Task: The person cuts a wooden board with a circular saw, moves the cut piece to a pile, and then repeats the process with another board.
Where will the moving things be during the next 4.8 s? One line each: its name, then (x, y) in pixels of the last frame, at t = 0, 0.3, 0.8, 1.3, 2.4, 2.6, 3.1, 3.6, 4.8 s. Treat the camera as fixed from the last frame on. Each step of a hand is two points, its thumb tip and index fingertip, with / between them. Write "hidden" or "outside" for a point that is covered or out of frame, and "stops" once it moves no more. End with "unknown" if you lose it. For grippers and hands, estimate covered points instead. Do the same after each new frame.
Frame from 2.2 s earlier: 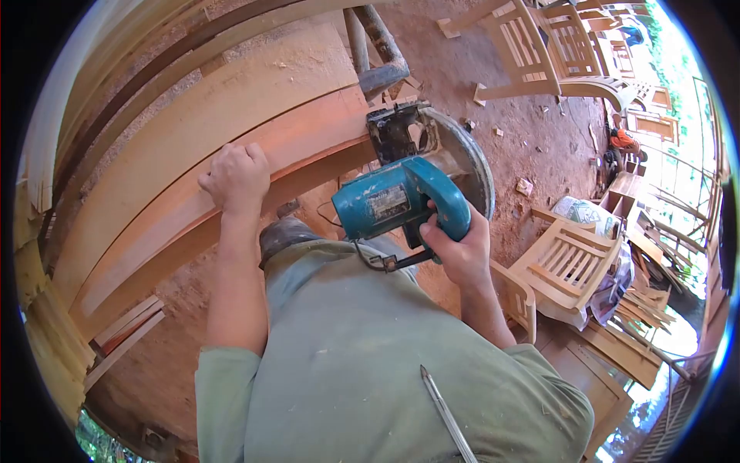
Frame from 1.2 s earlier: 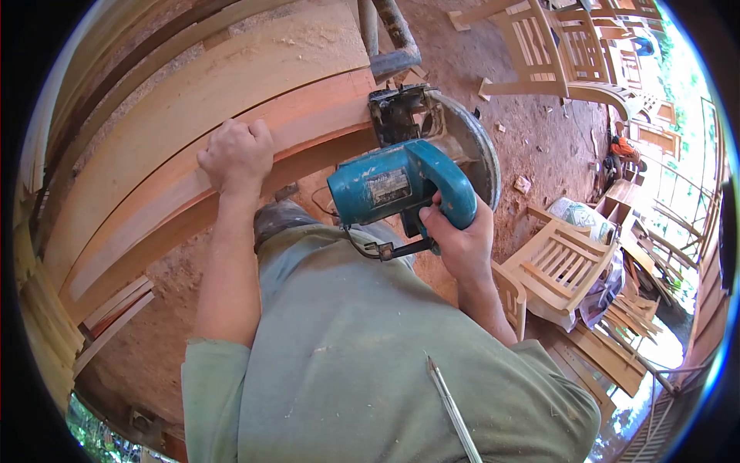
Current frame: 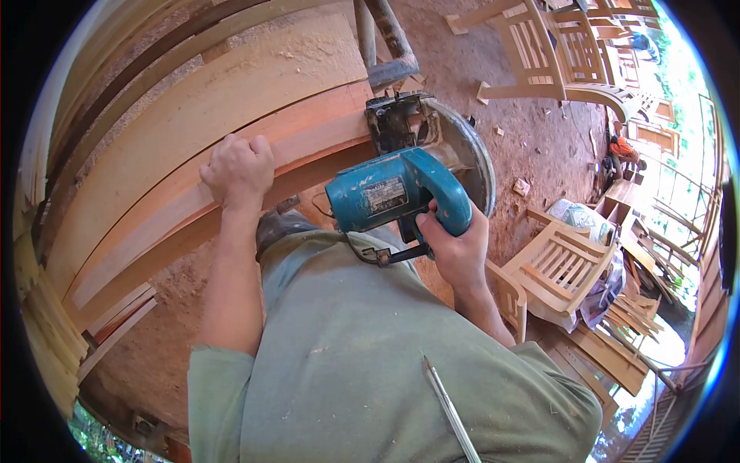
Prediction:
teal circular saw: (412, 179) (410, 177) (408, 172) (407, 170) (405, 165) (405, 164) (405, 166) (402, 160) (420, 145)
left hand: (250, 139)/(241, 150) (251, 141)/(243, 152) (252, 141)/(245, 156) (254, 143)/(247, 156) (254, 144)/(247, 156) (253, 145)/(246, 159) (252, 143)/(245, 153) (252, 145)/(246, 156) (232, 150)/(220, 162)
right hand: (423, 218)/(431, 210) (420, 217)/(428, 208) (419, 214)/(427, 204) (418, 211)/(426, 202) (415, 209)/(424, 197) (415, 208)/(424, 196) (416, 211)/(425, 198) (414, 205)/(422, 192) (401, 208)/(406, 189)

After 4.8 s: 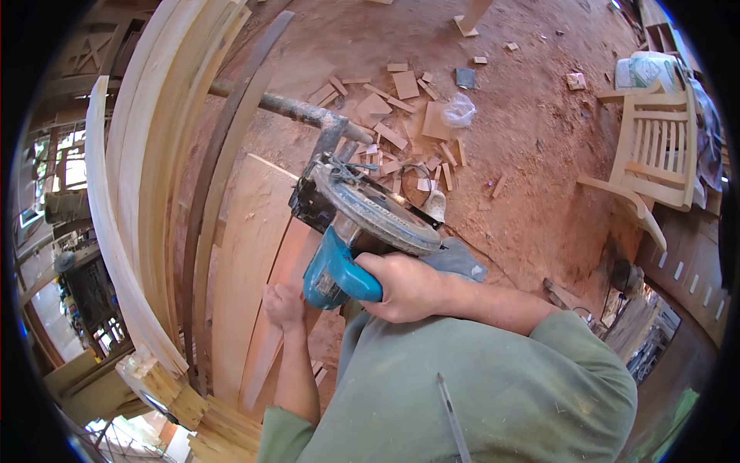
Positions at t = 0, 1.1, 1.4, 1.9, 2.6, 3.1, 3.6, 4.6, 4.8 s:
teal circular saw: (356, 231) (338, 246) (341, 246) (339, 242) (311, 240) (405, 280) (550, 274) (555, 248) (555, 254)
long narrow reddish wooden board: (281, 318) (283, 318) (282, 320) (282, 319) (285, 322) (280, 322) (338, 308) (312, 333) (301, 304)
left hand: (279, 285)/(281, 293) (281, 284)/(285, 290) (281, 284)/(286, 289) (284, 283)/(289, 289) (284, 280)/(289, 284) (282, 327)/(270, 329) (343, 337)/(319, 342) (274, 410)/(277, 391) (269, 379)/(280, 367)
right hand: (367, 299)/(364, 281) (369, 292)/(366, 274) (374, 289)/(369, 269) (373, 286)/(366, 266) (343, 270)/(335, 246) (432, 307)/(427, 281) (559, 268)/(559, 260) (555, 242)/(557, 239) (557, 254)/(559, 248)

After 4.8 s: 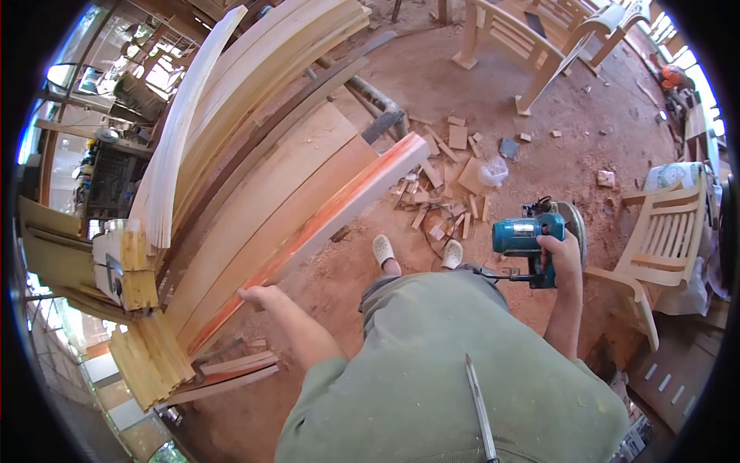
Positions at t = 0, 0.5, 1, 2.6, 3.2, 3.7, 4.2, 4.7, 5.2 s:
teal circular saw: (540, 238) (489, 212) (398, 195) (387, 193) stops
left hand: (234, 289)/(249, 292) (249, 267)/(259, 280) (313, 198)/(313, 213) (307, 201)/(305, 212) (307, 202)/(307, 213) stops
right hand: (542, 236)/(544, 235) (497, 236)/(497, 216) (411, 212)/(414, 197) (401, 215)/(406, 206) (400, 214)/(405, 205) (397, 215)/(405, 205) (396, 214)/(405, 205) (399, 214)/(405, 204) (401, 217)/(406, 205)

